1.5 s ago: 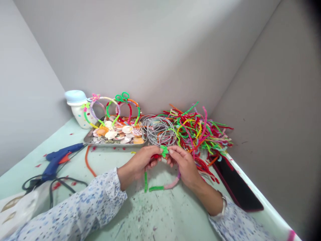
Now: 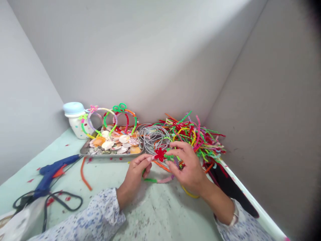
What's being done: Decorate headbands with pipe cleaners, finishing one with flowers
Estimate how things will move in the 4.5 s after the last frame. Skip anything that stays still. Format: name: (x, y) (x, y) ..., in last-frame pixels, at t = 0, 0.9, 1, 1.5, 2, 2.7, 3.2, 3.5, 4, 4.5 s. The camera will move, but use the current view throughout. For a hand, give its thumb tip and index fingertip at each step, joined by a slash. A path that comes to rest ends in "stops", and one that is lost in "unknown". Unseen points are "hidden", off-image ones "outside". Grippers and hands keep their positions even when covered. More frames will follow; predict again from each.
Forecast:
pastel pipe cleaner headband with red and green flowers: (162, 165) (162, 166) (162, 166) (162, 168) (162, 168) (162, 169) (166, 171) (166, 172) (165, 171) (162, 170)
left hand: (152, 158)/(155, 161) (153, 159)/(155, 163) (153, 160)/(155, 163) (153, 160)/(155, 163) (152, 160)/(155, 164) (153, 160)/(155, 165) (157, 165)/(159, 170) (159, 166)/(161, 170) (156, 163)/(157, 170) (153, 161)/(154, 165)
right hand: (170, 161)/(166, 155) (172, 162)/(166, 158) (173, 162)/(167, 159) (170, 162)/(165, 158) (170, 163)/(166, 161) (175, 154)/(171, 152) (172, 157)/(171, 162) (172, 157)/(173, 165) (172, 163)/(168, 160) (172, 163)/(171, 160)

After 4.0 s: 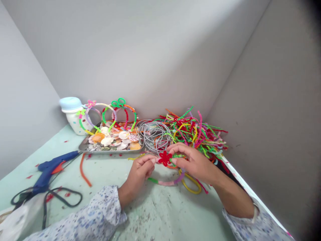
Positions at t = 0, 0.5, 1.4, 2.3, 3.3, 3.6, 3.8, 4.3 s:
left hand: (157, 159)/(157, 166) (154, 157)/(155, 161) (154, 157)/(154, 163) (152, 157)/(155, 160) (161, 160)/(161, 166) (155, 155)/(155, 160) stops
right hand: (174, 159)/(169, 156) (173, 159)/(172, 156) (170, 159)/(165, 155) (172, 150)/(169, 152) (172, 160)/(174, 166) (170, 164)/(170, 156) (168, 163)/(169, 156) (170, 161)/(166, 163)

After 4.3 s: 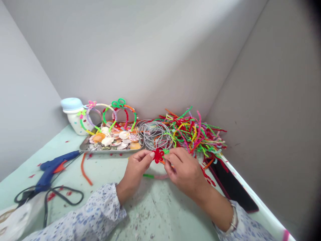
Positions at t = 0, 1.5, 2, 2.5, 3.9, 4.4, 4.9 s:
left hand: (154, 154)/(154, 160) (159, 158)/(159, 163) (158, 155)/(157, 163) (159, 155)/(160, 159) (159, 150)/(161, 154) (162, 154)/(161, 159) (154, 151)/(158, 151)
right hand: (169, 161)/(165, 162) (167, 157)/(168, 162) (169, 156)/(170, 159) (169, 158)/(169, 161) (167, 158)/(166, 159) (166, 159)/(165, 162) (172, 148)/(171, 150)

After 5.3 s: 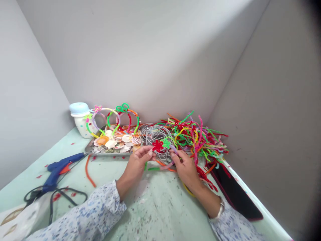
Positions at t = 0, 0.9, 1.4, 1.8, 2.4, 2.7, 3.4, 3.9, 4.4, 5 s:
pastel pipe cleaner headband with red and green flowers: (160, 155) (162, 160) (162, 161) (161, 158) (159, 159) (159, 159) (159, 159) (159, 161) (164, 166) (164, 167)
left hand: (154, 152)/(154, 148) (154, 154)/(154, 155) (156, 152)/(155, 156) (158, 158)/(156, 148) (153, 158)/(156, 155) (156, 159)/(154, 151) (156, 156)/(151, 147) (153, 150)/(153, 153) (159, 156)/(159, 159) (160, 158)/(160, 158)
right hand: (173, 154)/(169, 152) (175, 155)/(170, 152) (175, 155)/(169, 152) (174, 155)/(169, 151) (172, 157)/(167, 154) (173, 156)/(168, 154) (173, 156)/(168, 155) (172, 158)/(174, 152) (161, 164)/(161, 171) (162, 163)/(161, 169)

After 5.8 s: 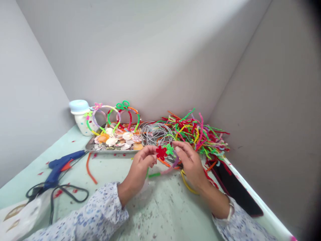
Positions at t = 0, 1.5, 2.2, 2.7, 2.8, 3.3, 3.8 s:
left hand: (156, 158)/(159, 151) (150, 149)/(151, 148) (157, 156)/(159, 157) (158, 157)/(161, 157) (158, 157)/(160, 156) (160, 158)/(159, 152) (156, 159)/(156, 157)
right hand: (178, 148)/(173, 143) (174, 150)/(168, 149) (172, 153)/(169, 146) (171, 155)/(168, 151) (171, 155)/(168, 152) (172, 153)/(170, 154) (169, 156)/(167, 157)

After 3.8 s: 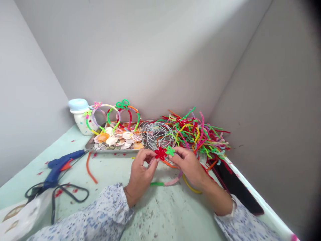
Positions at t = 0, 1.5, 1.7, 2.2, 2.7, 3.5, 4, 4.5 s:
pastel pipe cleaner headband with red and green flowers: (164, 166) (163, 162) (168, 164) (176, 174) (174, 171) (172, 170) (165, 155) (162, 159)
left hand: (157, 158)/(157, 156) (157, 155)/(155, 154) (162, 162)/(162, 161) (169, 169)/(171, 167) (168, 163)/(169, 164) (166, 159)/(166, 159) (152, 151)/(155, 150) (158, 150)/(158, 152)
right hand: (170, 155)/(168, 156) (176, 158)/(169, 147) (179, 152)/(171, 149) (175, 160)/(174, 164) (173, 159)/(172, 164) (172, 154)/(169, 156) (180, 150)/(175, 150) (178, 151)/(171, 153)

